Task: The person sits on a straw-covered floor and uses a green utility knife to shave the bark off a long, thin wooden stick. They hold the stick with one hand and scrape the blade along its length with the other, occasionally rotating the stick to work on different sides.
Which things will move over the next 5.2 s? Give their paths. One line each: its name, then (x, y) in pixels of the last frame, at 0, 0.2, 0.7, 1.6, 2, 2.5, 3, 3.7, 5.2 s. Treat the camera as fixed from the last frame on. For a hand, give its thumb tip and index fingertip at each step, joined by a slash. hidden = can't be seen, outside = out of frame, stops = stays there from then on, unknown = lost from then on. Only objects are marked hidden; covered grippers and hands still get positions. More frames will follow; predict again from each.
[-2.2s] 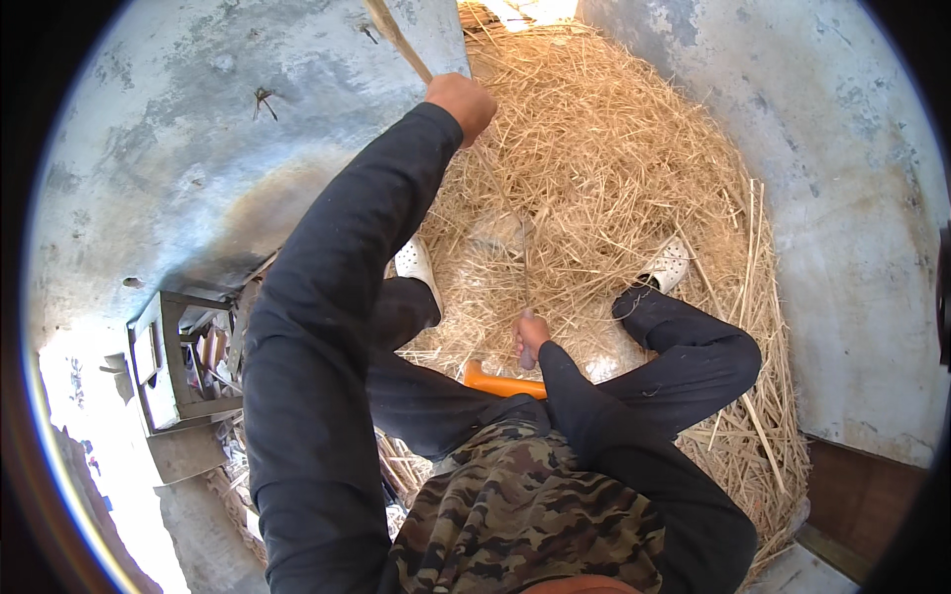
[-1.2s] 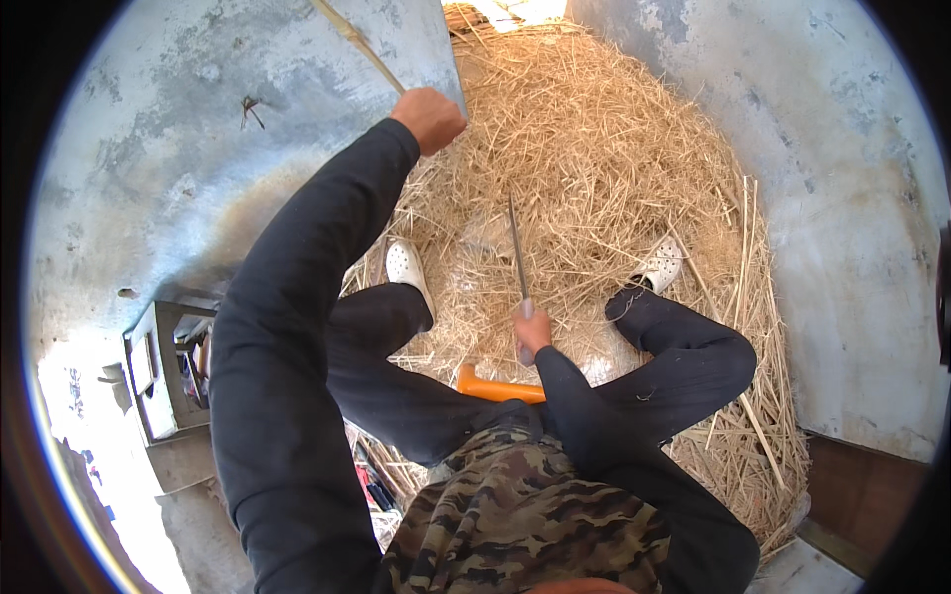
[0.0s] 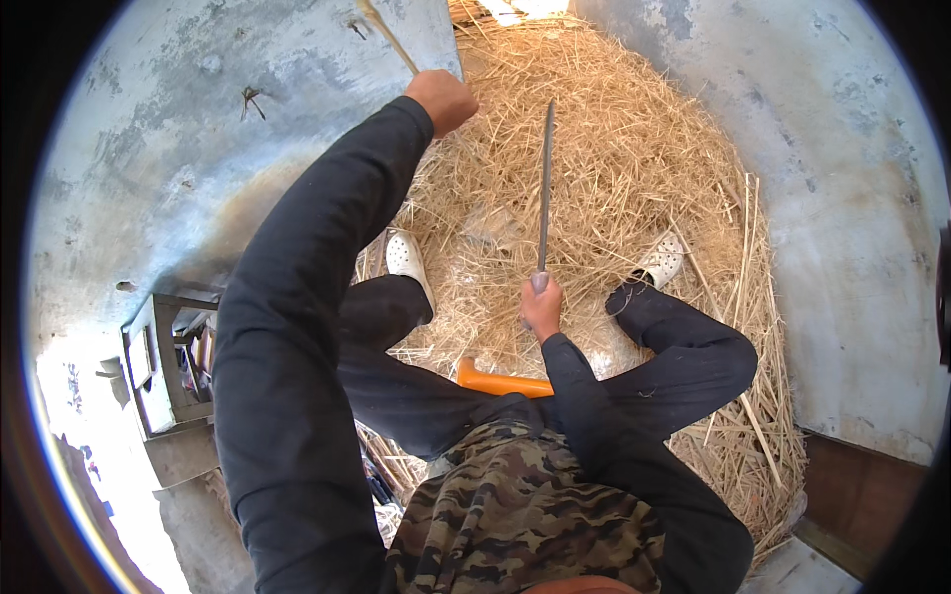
long thin wooden stick: (412, 67) (395, 70) (387, 79) (332, 84) (351, 79) (419, 31) (470, 17) outside (429, 28)
long machete: (544, 223) (522, 273) (520, 279) (539, 281) (537, 274) (569, 279) (578, 280) (510, 168) (502, 295)
left hand: (443, 115)/(446, 113) (431, 116)/(430, 116) (429, 123)/(425, 127) (338, 89)/(328, 82) (343, 6)/(345, 16) outside outside unknown
right hand: (523, 283)/(527, 289) (517, 310)/(522, 314) (517, 308)/(525, 306) (524, 304)/(528, 310) (529, 291)/(534, 296) (540, 290)/(543, 296) (539, 289)/(543, 296) (467, 311)/(477, 301) (479, 302)/(479, 301)

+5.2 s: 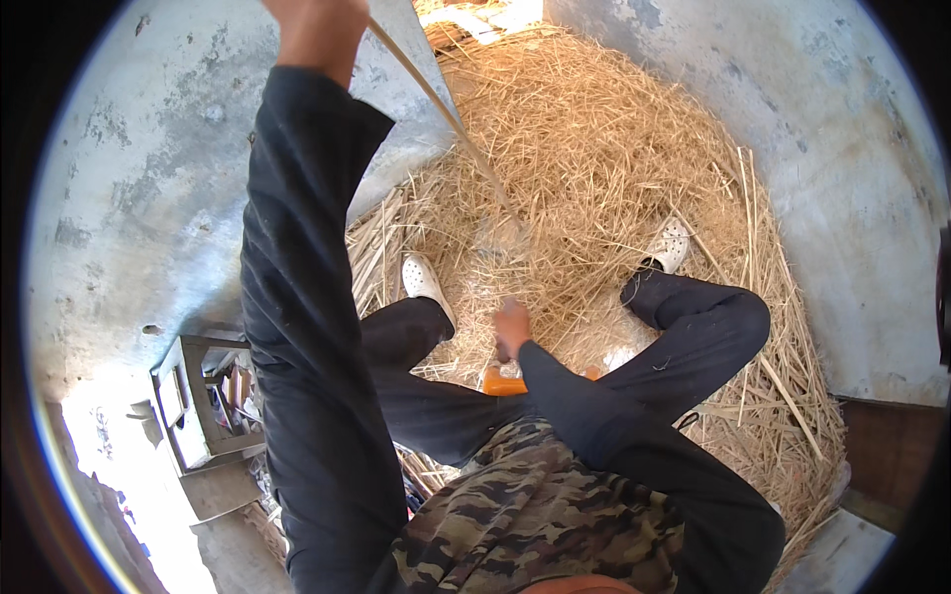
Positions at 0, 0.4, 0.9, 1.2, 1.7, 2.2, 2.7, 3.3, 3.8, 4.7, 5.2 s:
long thin wooden stick: (404, 62) (360, 99) (376, 176) (384, 174) (394, 176) (368, 209) (387, 230) (472, 202) (497, 170) (509, 160) (512, 197)
long machete: (504, 287) (678, 194) (750, 419) (717, 440) stops
green utility knife: hidden hidden hidden hidden (626, 408) (658, 416) (682, 287) (576, 140) (548, 109) (580, 135) (547, 200)
left hand: outside (350, 94)/(391, 122) (264, 187)/(323, 183) (234, 245)/(297, 215) (209, 306)/(271, 261) (243, 309)/(295, 270) (312, 289)/(354, 244) (481, 279)/(505, 244) (485, 245)/(487, 209) (498, 178)/(513, 172) (507, 212)/(525, 211)
right hand: (497, 310)/(496, 309) (644, 290)/(651, 282) (722, 422)/(728, 420) (662, 464)/(671, 469) (614, 420)/(635, 415) (652, 412)/(658, 416) (699, 259)/(683, 252) (560, 103)/(560, 119) (524, 89)/(525, 98) (564, 134)/(569, 150) (522, 212)/(561, 209)

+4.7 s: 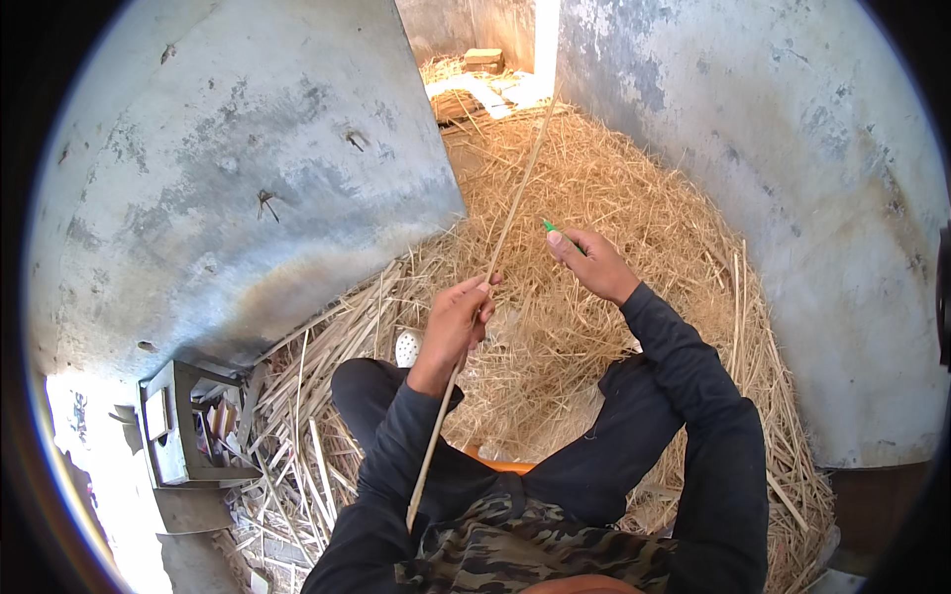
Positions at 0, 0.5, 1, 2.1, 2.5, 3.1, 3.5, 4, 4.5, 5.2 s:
long thin wooden stick: (492, 267) (490, 308) (493, 317) (498, 335) (486, 331) (499, 335) (478, 338) (475, 340) (493, 342) (488, 349)
green utility knife: (565, 241) (526, 307) (532, 289) (547, 225) (545, 250) (568, 255) (507, 293) (490, 295) (522, 242) (517, 236)
left hand: (479, 286)/(496, 278) (484, 322)/(502, 321) (489, 349)/(500, 334) (488, 398)/(494, 377) (476, 395)/(484, 380) (484, 404)/(487, 380) (469, 389)/(480, 371) (463, 392)/(474, 376) (480, 405)/(489, 388) (479, 422)/(478, 393)
right hand: (547, 244)/(553, 255) (499, 320)/(540, 316) (508, 307)/(550, 295) (527, 232)/(566, 240) (521, 224)/(557, 251) (547, 231)/(582, 260) (500, 307)/(516, 289) (495, 307)/(503, 286) (518, 252)/(541, 243) (515, 236)/(543, 252)

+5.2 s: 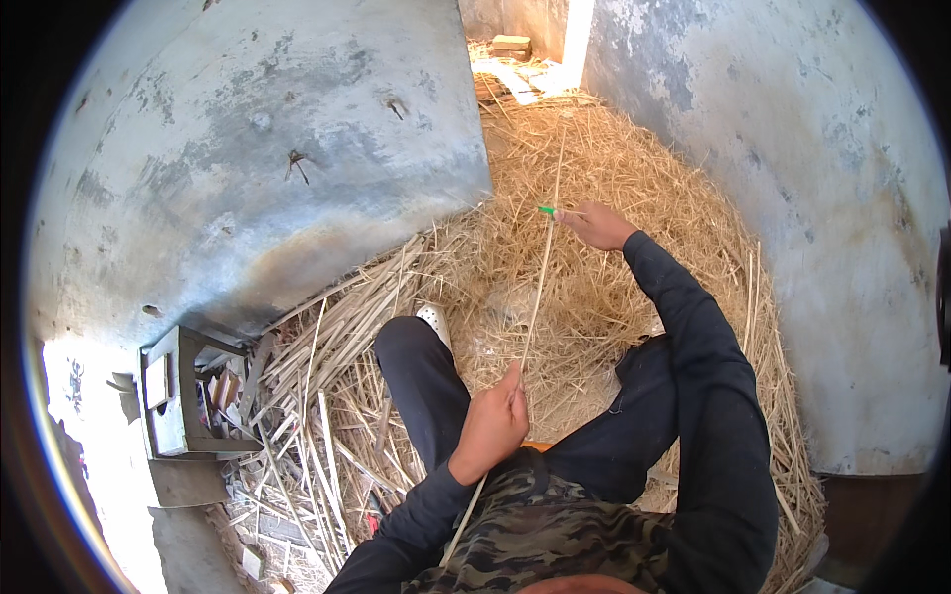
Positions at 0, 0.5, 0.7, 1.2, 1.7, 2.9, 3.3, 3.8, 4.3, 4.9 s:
long thin wooden stick: (533, 318) (539, 308) (527, 327) (493, 320) (505, 303) (548, 299) (524, 287) (514, 285) (542, 316) (533, 299)
green utility knife: (559, 214) (571, 200) (551, 230) (540, 265) (567, 277) (613, 124) (599, 191) (579, 225) (597, 208) (598, 216)
left hand: (520, 390)/(519, 362) (528, 385)/(523, 355) (513, 394)/(510, 367) (486, 393)/(482, 368) (492, 381)/(490, 355) (516, 382)/(536, 375) (501, 354)/(524, 349) (497, 347)/(513, 338) (519, 391)/(520, 369) (509, 378)/(520, 364)
right hand: (559, 212)/(582, 231) (560, 200)/(593, 217) (547, 230)/(584, 254) (527, 282)/(561, 276) (541, 271)/(552, 246) (596, 119)/(598, 129) (592, 195)/(599, 210) (566, 226)/(583, 229) (577, 215)/(612, 217) (577, 209)/(612, 237)

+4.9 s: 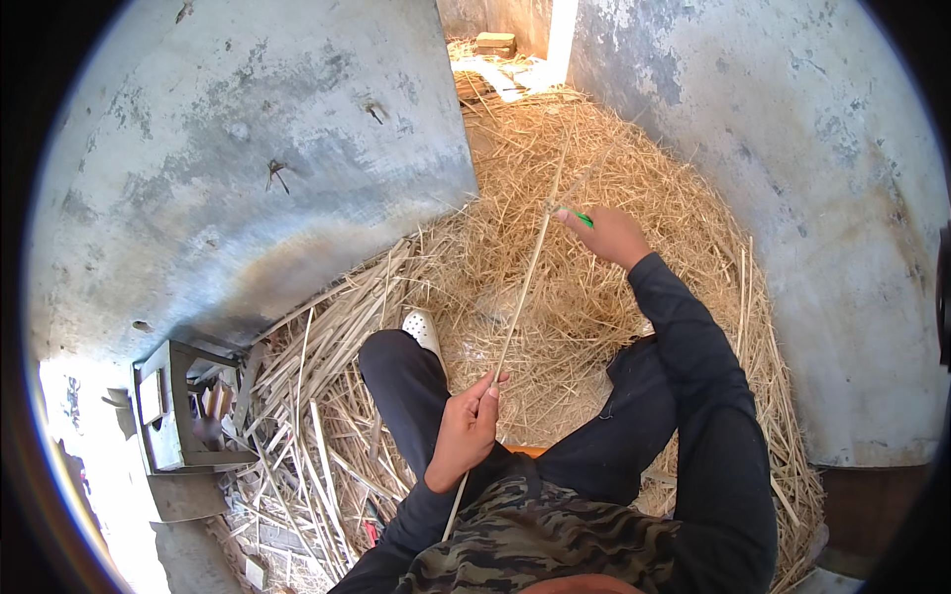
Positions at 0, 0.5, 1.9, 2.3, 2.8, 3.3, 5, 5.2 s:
long thin wooden stick: (519, 309) (537, 315) (531, 312) (537, 325) (540, 316) (492, 312) (568, 319) (577, 317)
green utility knife: (584, 220) (598, 209) (598, 198) (590, 214) (600, 200) (545, 283) (635, 179) (641, 181)
left hand: (496, 391)/(507, 376) (507, 404)/(509, 382) (492, 405)/(492, 387) (510, 386)/(528, 383) (512, 385)/(534, 375) (489, 385)/(494, 359) (517, 460)/(520, 425) (523, 443)/(529, 408)
right hand: (562, 213)/(599, 241) (592, 206)/(617, 241) (582, 222)/(597, 227) (575, 230)/(590, 230) (570, 200)/(579, 214) (524, 295)/(563, 292) (612, 185)/(643, 195) (622, 177)/(653, 195)

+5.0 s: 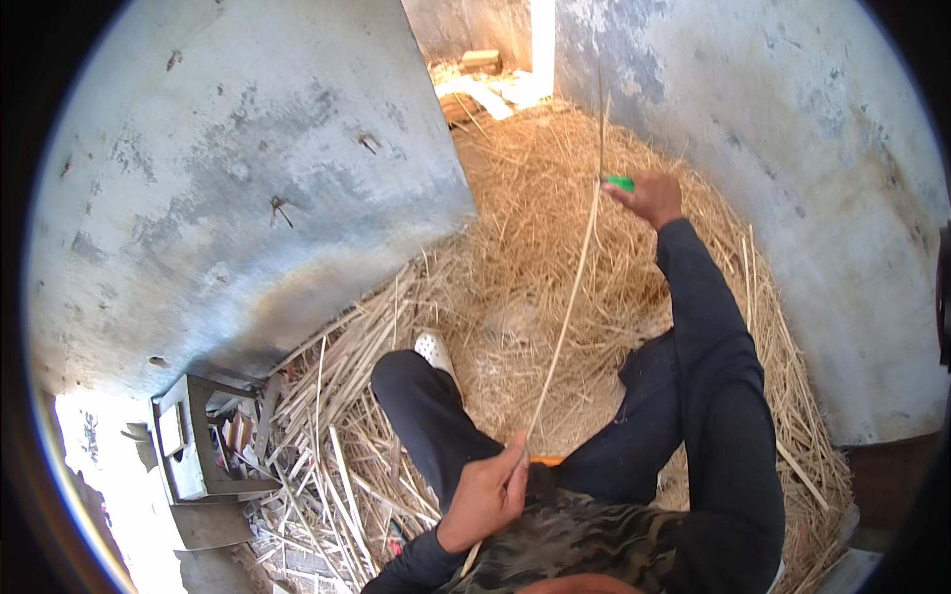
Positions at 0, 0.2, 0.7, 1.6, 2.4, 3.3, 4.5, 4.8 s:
long thin wooden stick: (565, 327) (573, 323) (538, 314) (481, 320) (518, 318) (538, 322) (494, 325) (493, 326)
green utility knife: (621, 183) (629, 184) (614, 206) (506, 321) (576, 219) (586, 186) (528, 283) (521, 299)
left hand: (526, 467)/(527, 433) (531, 450)/(533, 416) (505, 428)/(504, 401) (482, 414)/(473, 386) (502, 421)/(513, 396) (516, 447)/(522, 414) (485, 431)/(483, 402) (485, 438)/(480, 404)
right hand: (599, 191)/(632, 198) (609, 183)/(642, 197) (605, 170)/(628, 213) (487, 342)/(528, 316) (549, 227)/(594, 240) (564, 194)/(604, 208) (505, 315)/(551, 295) (500, 328)/(538, 297)

